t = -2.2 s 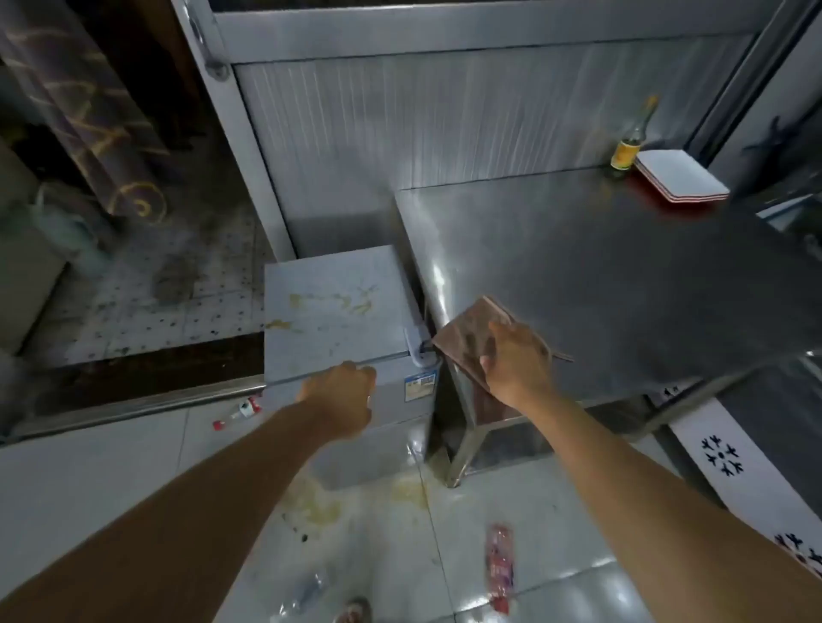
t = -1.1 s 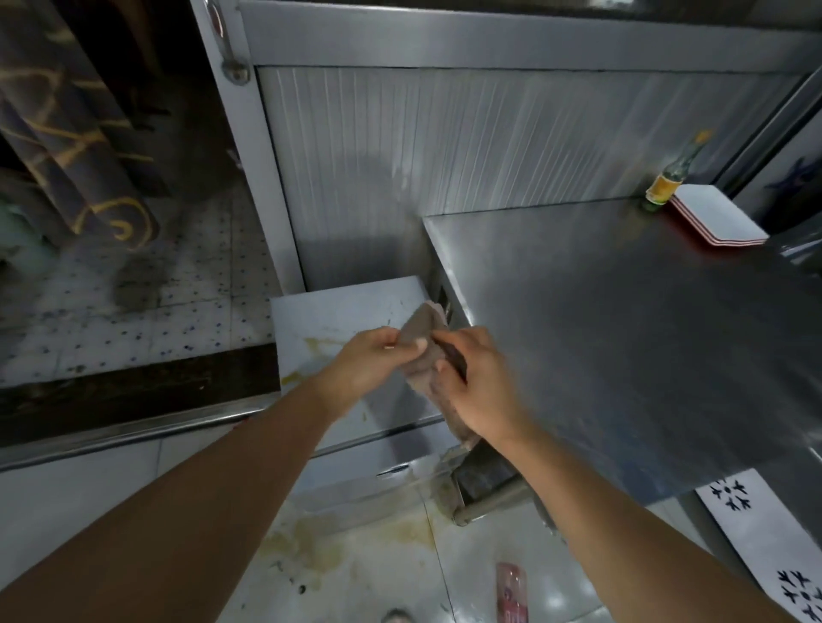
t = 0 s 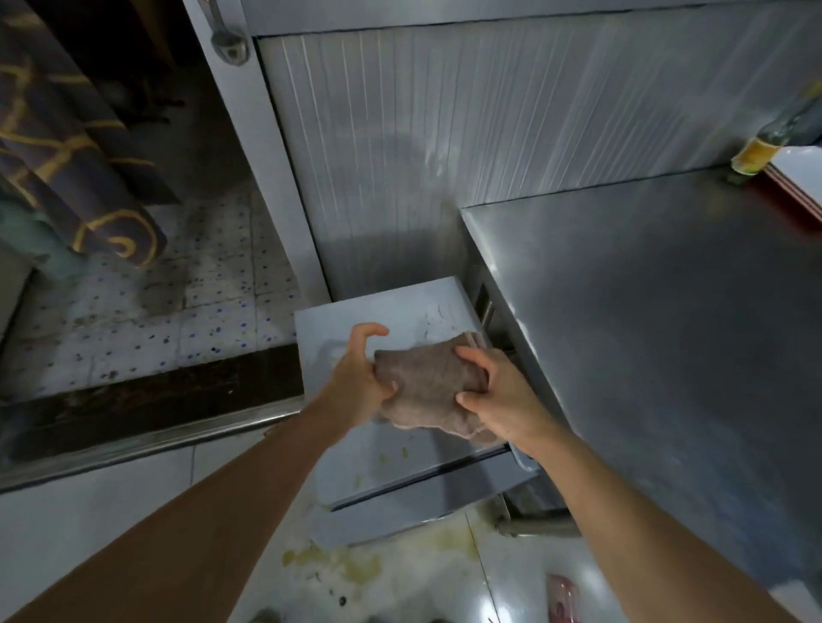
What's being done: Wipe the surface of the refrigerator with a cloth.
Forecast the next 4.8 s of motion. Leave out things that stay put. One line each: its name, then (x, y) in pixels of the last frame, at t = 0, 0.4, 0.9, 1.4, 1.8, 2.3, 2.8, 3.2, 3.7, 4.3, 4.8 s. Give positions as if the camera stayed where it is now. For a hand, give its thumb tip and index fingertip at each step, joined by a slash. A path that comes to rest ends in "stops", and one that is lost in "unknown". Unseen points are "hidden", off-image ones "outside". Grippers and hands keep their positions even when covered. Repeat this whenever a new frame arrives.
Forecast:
brown cloth: (430, 385) (443, 362) (442, 359) (426, 306) (386, 324) (383, 329) (327, 379) (419, 344) (454, 354) (464, 414) (379, 419)
left hand: (392, 386)/(392, 337) (417, 367)/(422, 321) (367, 323)/(380, 299) (371, 324)/(379, 299) (300, 329)/(308, 305) (271, 344)/(277, 313) (265, 350)/(271, 316) (321, 358)/(339, 327) (376, 360)/(391, 331) (358, 372)/(377, 342) (323, 394)/(338, 362)
right hand: (456, 398)/(454, 345) (468, 366)/(470, 314) (422, 347)/(447, 318) (415, 288)/(428, 279) (361, 305)/(372, 292) (353, 306)/(363, 293) (294, 387)/(287, 350) (399, 336)/(417, 307) (433, 339)/(456, 312) (440, 404)/(474, 369) (347, 416)/(368, 376)

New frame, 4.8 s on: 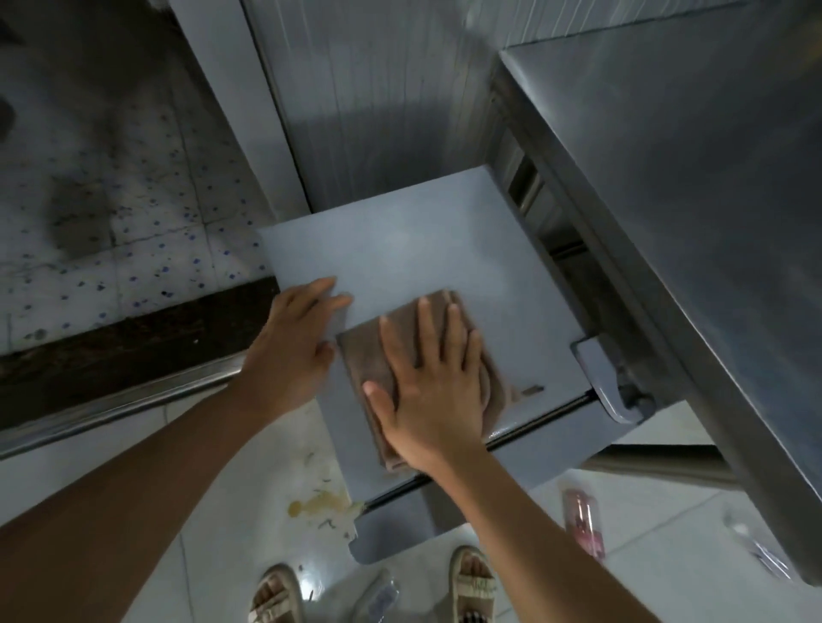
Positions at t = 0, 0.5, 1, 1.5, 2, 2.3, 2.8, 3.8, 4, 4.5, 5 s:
brown cloth: (414, 375) (436, 364) (334, 314) (378, 460) (526, 399) (554, 415) (586, 422) (581, 409) (468, 468) (504, 449) (399, 495)
left hand: (326, 346)/(340, 300) (288, 370)/(320, 312) (225, 363)/(252, 298) (281, 417)/(310, 352) (390, 412)/(406, 360) (443, 401)/(463, 357) (437, 403)/(456, 364) (361, 492)/(355, 437) (358, 491)/(356, 432) (328, 538)/(330, 473) (317, 562)/(310, 489)
right hand: (368, 377)/(389, 316) (393, 351)/(429, 300) (283, 310)/(306, 251) (339, 497)/(350, 422) (502, 384)/(527, 337) (545, 407)/(562, 362) (589, 425)/(585, 383) (550, 405)/(567, 349) (434, 481)/(445, 408) (472, 446)/(496, 382) (351, 540)/(348, 483)

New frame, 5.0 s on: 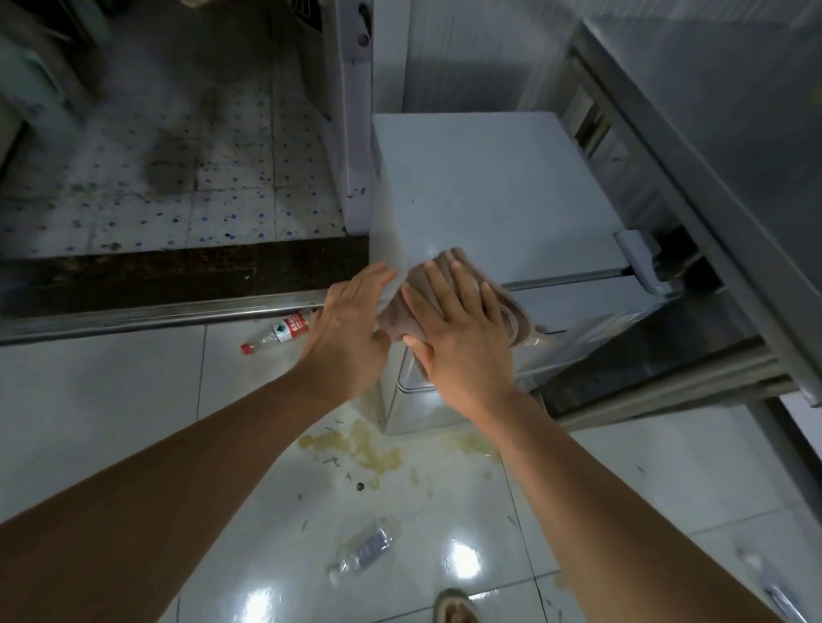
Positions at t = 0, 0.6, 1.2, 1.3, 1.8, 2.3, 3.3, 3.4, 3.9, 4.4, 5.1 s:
brown cloth: (456, 302) (602, 302) (614, 302) (634, 303) (640, 306) (611, 330) (463, 334) (459, 331) (447, 370) (555, 355) (566, 363)
left hand: (384, 326)/(394, 259) (489, 335)/(490, 310) (499, 327)/(488, 311) (496, 327)/(487, 310) (495, 330)/(488, 301) (432, 345)/(447, 315) (387, 353)/(414, 318) (366, 352)/(392, 321) (417, 362)/(444, 326) (454, 338)/(454, 313) (507, 332)/(525, 307)
right hand: (410, 329)/(413, 290) (580, 309)/(587, 269) (602, 306)/(618, 268) (622, 306)/(645, 269) (631, 311)/(676, 278) (591, 326)/(651, 303) (412, 344)/(415, 317) (407, 345)/(405, 313) (426, 376)/(409, 370) (523, 348)/(554, 332) (562, 365)/(599, 341)

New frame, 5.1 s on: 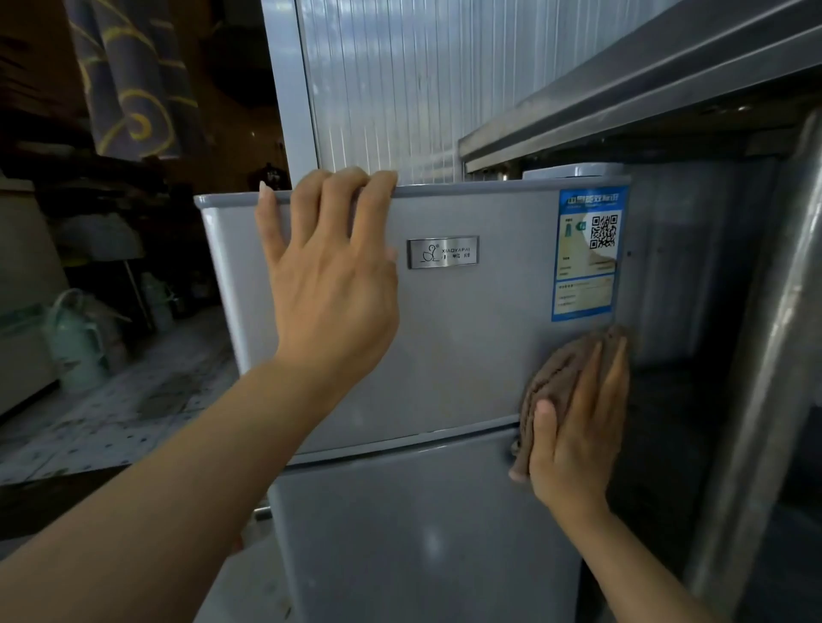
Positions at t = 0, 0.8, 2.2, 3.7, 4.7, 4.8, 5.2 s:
brown cloth: (563, 392) (563, 362) (366, 425) (417, 522) (569, 440) (564, 499) (555, 469)
left hand: (379, 249)/(376, 174) (316, 266)/(280, 178) (262, 399)/(252, 355) (291, 498)/(280, 484) (299, 572)/(286, 533) (306, 586)/(296, 554) (309, 583)/(296, 562)
right hand: (550, 385)/(597, 342) (536, 344)/(593, 299) (317, 464)/(313, 390) (391, 562)/(369, 520) (555, 443)/(603, 426) (548, 495)/(588, 480) (532, 471)/(594, 447)

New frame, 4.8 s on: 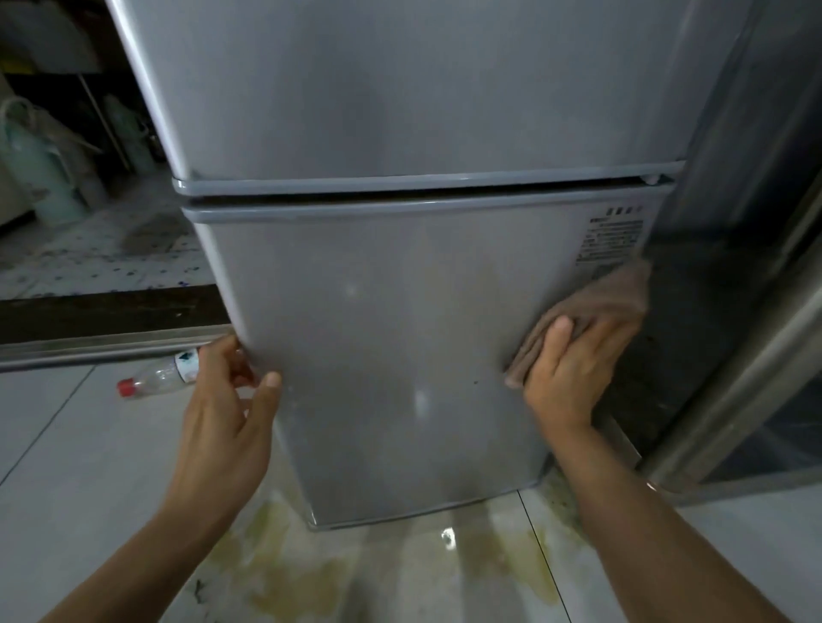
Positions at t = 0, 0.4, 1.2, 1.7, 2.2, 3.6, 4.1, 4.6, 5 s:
brown cloth: (581, 315) (582, 272) (426, 313) (334, 283) (307, 318) (428, 436) (491, 413) (454, 458) (341, 555)
left hand: (271, 371)/(259, 340) (274, 368)/(259, 346) (247, 391)/(255, 359) (228, 440)/(257, 359) (175, 444)/(189, 388) (284, 408)/(272, 398) (284, 409)/(271, 402) (348, 464)/(313, 453) (329, 499)/(342, 483)
right hand: (566, 303)/(612, 301) (555, 270)/(640, 249) (361, 335)/(364, 270) (301, 322)/(256, 266) (269, 342)/(236, 294) (415, 439)/(375, 441) (457, 426)/(468, 379) (480, 465)/(463, 398) (344, 580)/(377, 469)

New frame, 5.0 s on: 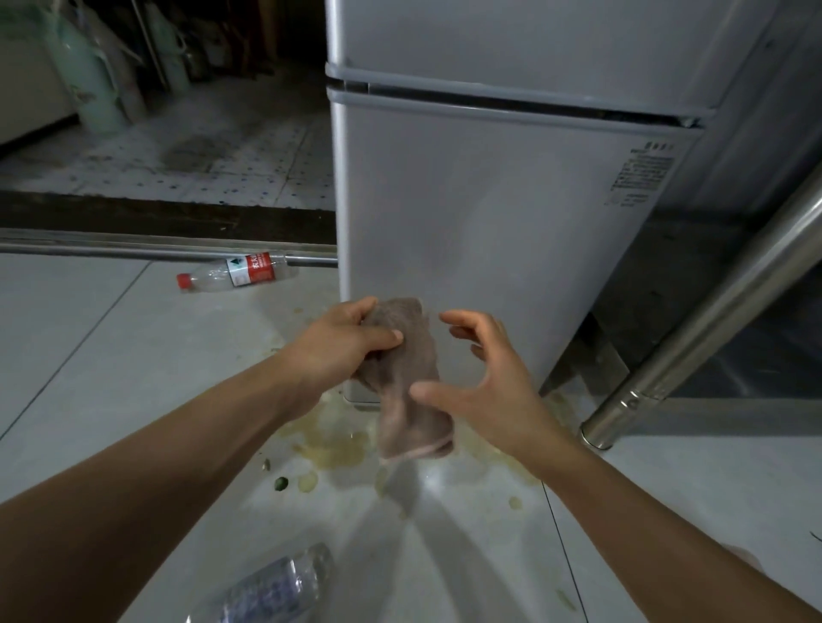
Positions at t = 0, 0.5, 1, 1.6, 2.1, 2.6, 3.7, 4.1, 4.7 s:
brown cloth: (405, 375) (414, 397) (527, 380) (499, 308) (491, 298) (596, 298) (539, 313) (506, 308) (472, 306)
left hand: (401, 335)/(408, 329) (395, 346)/(407, 334) (388, 334)/(380, 304) (365, 285)/(339, 259) (365, 284)/(339, 258) (366, 286)/(339, 261) (353, 307)/(345, 297) (353, 307)/(346, 295) (349, 323)/(342, 302)
right hand: (410, 385)/(437, 320) (419, 411)/(411, 387) (528, 352)/(532, 346) (482, 325)/(505, 305) (487, 308)/(477, 287) (575, 312)/(611, 281) (517, 328)/(557, 308) (490, 335)/(526, 299) (468, 310)/(461, 289)

